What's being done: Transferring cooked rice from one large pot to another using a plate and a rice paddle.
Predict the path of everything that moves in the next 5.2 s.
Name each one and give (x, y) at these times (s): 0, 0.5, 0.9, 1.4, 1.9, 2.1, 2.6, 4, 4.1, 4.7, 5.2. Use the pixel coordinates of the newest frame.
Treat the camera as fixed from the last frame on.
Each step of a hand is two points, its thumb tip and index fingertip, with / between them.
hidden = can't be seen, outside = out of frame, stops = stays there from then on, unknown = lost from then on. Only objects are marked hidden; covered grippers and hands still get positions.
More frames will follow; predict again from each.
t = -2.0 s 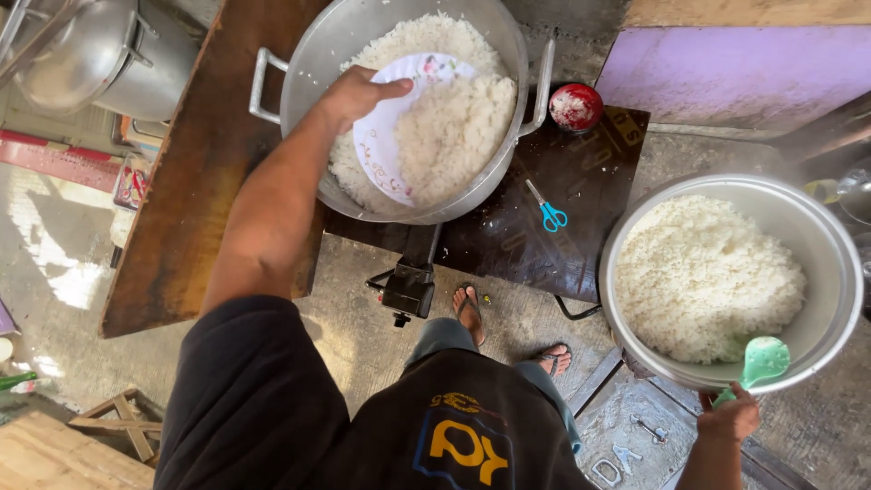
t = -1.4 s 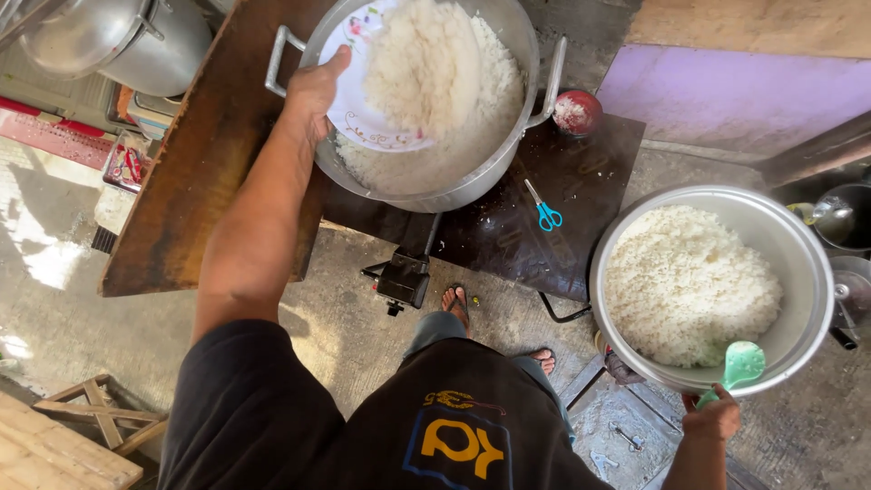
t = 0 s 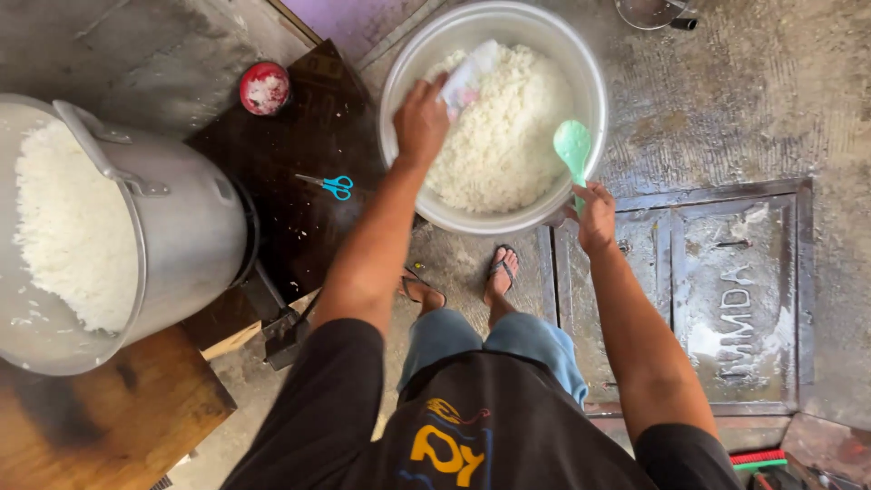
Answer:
white floral plate: (465, 79) (511, 125) (486, 153) (492, 100) (433, 46) (504, 175) (479, 54) (493, 204) (458, 180) (464, 126) (386, 8)
mint green rice paddle: (574, 155) (575, 156) (574, 157) (577, 163) (575, 163) (581, 159) (580, 159) (617, 169) stops
left hand: (440, 101)/(444, 73) (485, 142)/(496, 123) (457, 157)/(473, 143) (473, 112)/(507, 106) (396, 87)/(410, 49) (486, 154)/(488, 144) (452, 81)/(454, 50) (466, 198)/(496, 188) (438, 171)/(458, 167) (436, 136)/(454, 118) (385, 46)/(385, 5)
right hand: (573, 187)/(581, 190) (576, 187)/(576, 189) (571, 185)/(571, 186) (577, 199)/(580, 200) (576, 201)/(580, 200) (582, 197)/(582, 195) (582, 198)/(586, 199) (601, 196)/(603, 193) stops

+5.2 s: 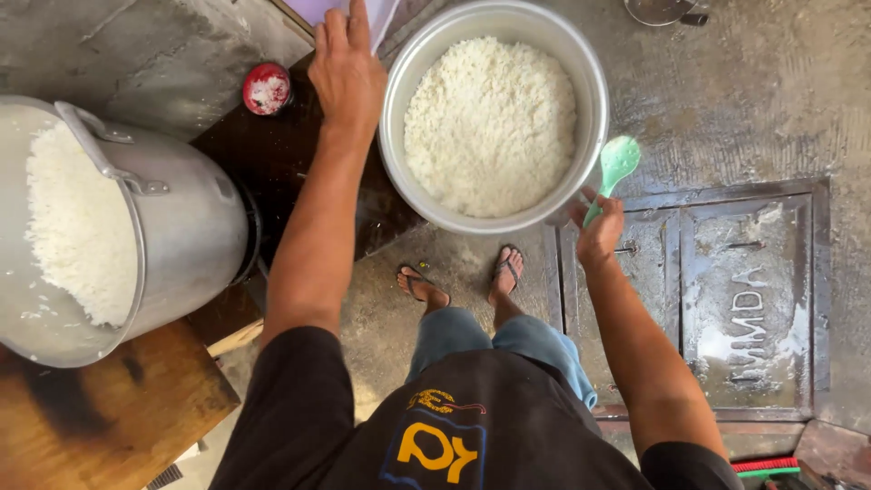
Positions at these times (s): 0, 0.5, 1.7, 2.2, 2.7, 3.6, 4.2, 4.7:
white floral plate: (373, 16) (433, 41) (376, 37) (476, 114) (397, 12) (538, 157) (389, 58) (471, 194)
mint green rice paddle: (615, 169) (608, 174) (606, 179) (603, 179) (606, 179) (607, 187) (604, 189) (601, 182)
left hand: (373, 53)/(372, 14) (428, 80)/(427, 46) (345, 62)/(343, 29) (424, 145)/(437, 120) (384, 87)/(391, 57) (490, 123)/(493, 108) (410, 91)/(398, 68) (438, 157)/(431, 160)
right hand: (600, 203)/(595, 197) (598, 205)/(593, 196) (597, 204)/(582, 193) (587, 198)/(584, 198) (587, 201)/(588, 202) (598, 207)/(588, 202) (593, 202)/(578, 195) (592, 200)/(577, 193)

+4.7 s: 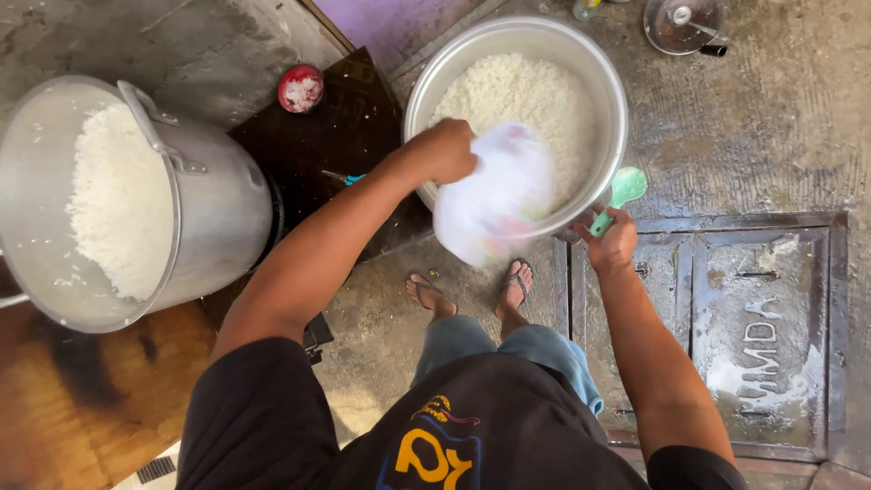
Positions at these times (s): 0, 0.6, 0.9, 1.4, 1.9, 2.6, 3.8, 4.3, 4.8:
white floral plate: (494, 193) (428, 53) (528, 53) (522, 54) (583, 100) (586, 181) (404, 95) (350, 57) (23, 204)
mint green rice paddle: (621, 195) (631, 194) (627, 191) (625, 197) (626, 199) hidden (631, 199) (633, 193) (640, 183)
left hand: (464, 156)/(457, 158) (468, 84)/(472, 89) (504, 82)/(503, 76) (513, 46)/(512, 54) (513, 71)/(514, 74) (526, 124)/(514, 126) (465, 125)/(470, 133) (263, 70)/(263, 66) outside
right hand: (611, 211)/(596, 204) (616, 212)/(608, 206) (617, 214)/(607, 207) (617, 215)/(608, 209) (615, 216)/(612, 213) (616, 212)/(605, 207) (617, 213)/(617, 213) (624, 208)/(622, 201) (627, 196)/(624, 194)

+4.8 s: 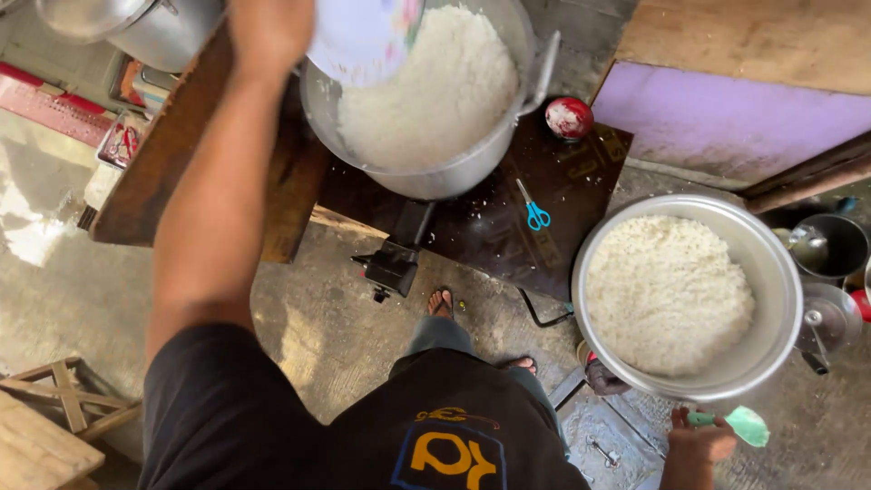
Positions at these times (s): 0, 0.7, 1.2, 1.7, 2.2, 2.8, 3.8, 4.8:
white floral plate: (362, 24) (374, 47) (396, 62) (416, 63) (437, 91) (422, 72) (658, 197) (709, 314)
mint green rice paddle: (735, 423) (757, 362) (637, 210) (597, 232) (590, 229) (609, 131) (742, 268) (712, 415)
left hand: (320, 4)/outside (340, 39)/(348, 41) (368, 60)/(366, 56) (399, 50)/(398, 42) (427, 73)/(417, 73) (394, 57)/(392, 60) (647, 172)/(628, 159) (677, 300)/(684, 294)
right hand: (715, 422)/(712, 418) (697, 362)/(699, 360) (617, 258)/(621, 262) (583, 275)/(586, 281) (577, 271)/(579, 278) (598, 196)/(604, 176) (703, 326)/(736, 294) (680, 446)/(689, 434)

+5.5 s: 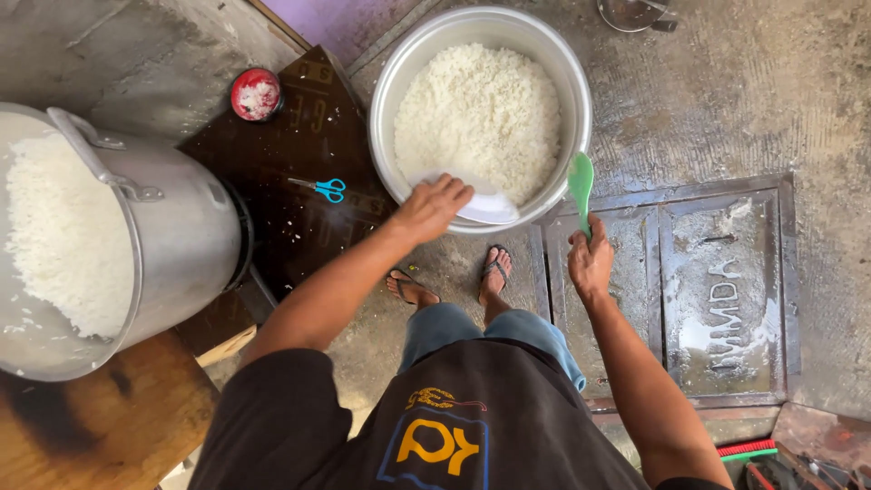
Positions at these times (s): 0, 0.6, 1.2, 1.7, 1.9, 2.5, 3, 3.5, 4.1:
white floral plate: (476, 203) (430, 152) (462, 148) (452, 159) (395, 185) (351, 223) (313, 242) (321, 187) (297, 187)
mint green rice paddle: (581, 188) (530, 170) (497, 221) (482, 242) (369, 237) outside (32, 170) (62, 224) (101, 295)
left hand: (451, 201)/(468, 190) (395, 172)/(403, 152) (449, 179)/(449, 182) (458, 200)/(474, 199) (393, 202)/(412, 198) outside (10, 196)/(9, 194) (28, 343)/(46, 344) (74, 297)/(79, 308)
right hand: (579, 235)/(581, 217) (537, 217)/(540, 197) (504, 171)/(482, 185) (475, 200)/(463, 215) (419, 233)/(420, 224) (385, 279)/(400, 229) (333, 290)/(353, 246) (354, 229)/(360, 176) (329, 226)/(338, 176)

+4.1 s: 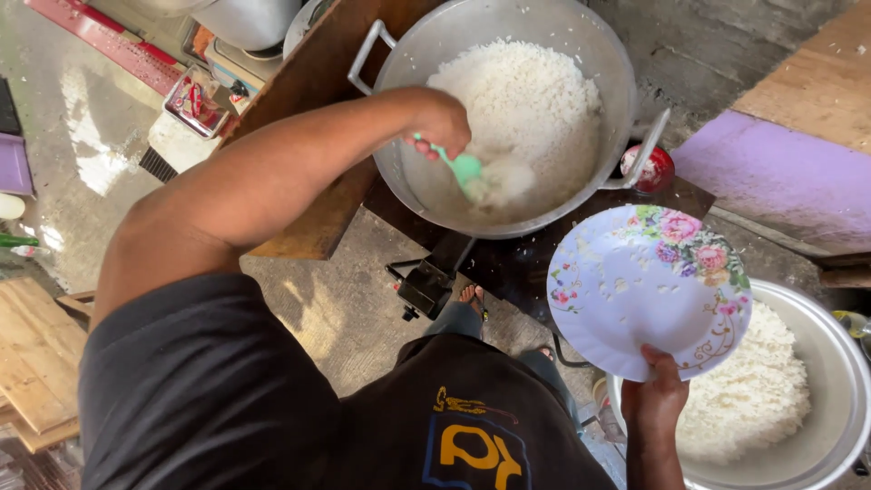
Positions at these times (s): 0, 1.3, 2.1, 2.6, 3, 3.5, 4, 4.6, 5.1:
white floral plate: (648, 293) (653, 306) (652, 309) (647, 313) (632, 304) (650, 315) (690, 348) (684, 339) (655, 327)
mint green rice paddle: (457, 165) hidden (508, 38) (560, 146) (529, 54) (470, 119) (413, 181) (448, 70) (479, 139)
left hand: (448, 146)/(439, 153) (498, 99)/(503, 103) (476, 56)/(475, 67) (525, 119)/(529, 132) (471, 43)/(478, 51) (409, 81)/(400, 90) (402, 159)/(391, 166) (413, 81)/(413, 72) (460, 133)/(453, 146)
right hand: (646, 351)/(672, 320) (643, 362)/(671, 332) (644, 369)/(667, 344) (635, 371)/(660, 346) (624, 362)/(660, 330) (643, 379)/(656, 354) (684, 414)/(709, 374) (674, 404)/(698, 370) (646, 388)/(664, 361)

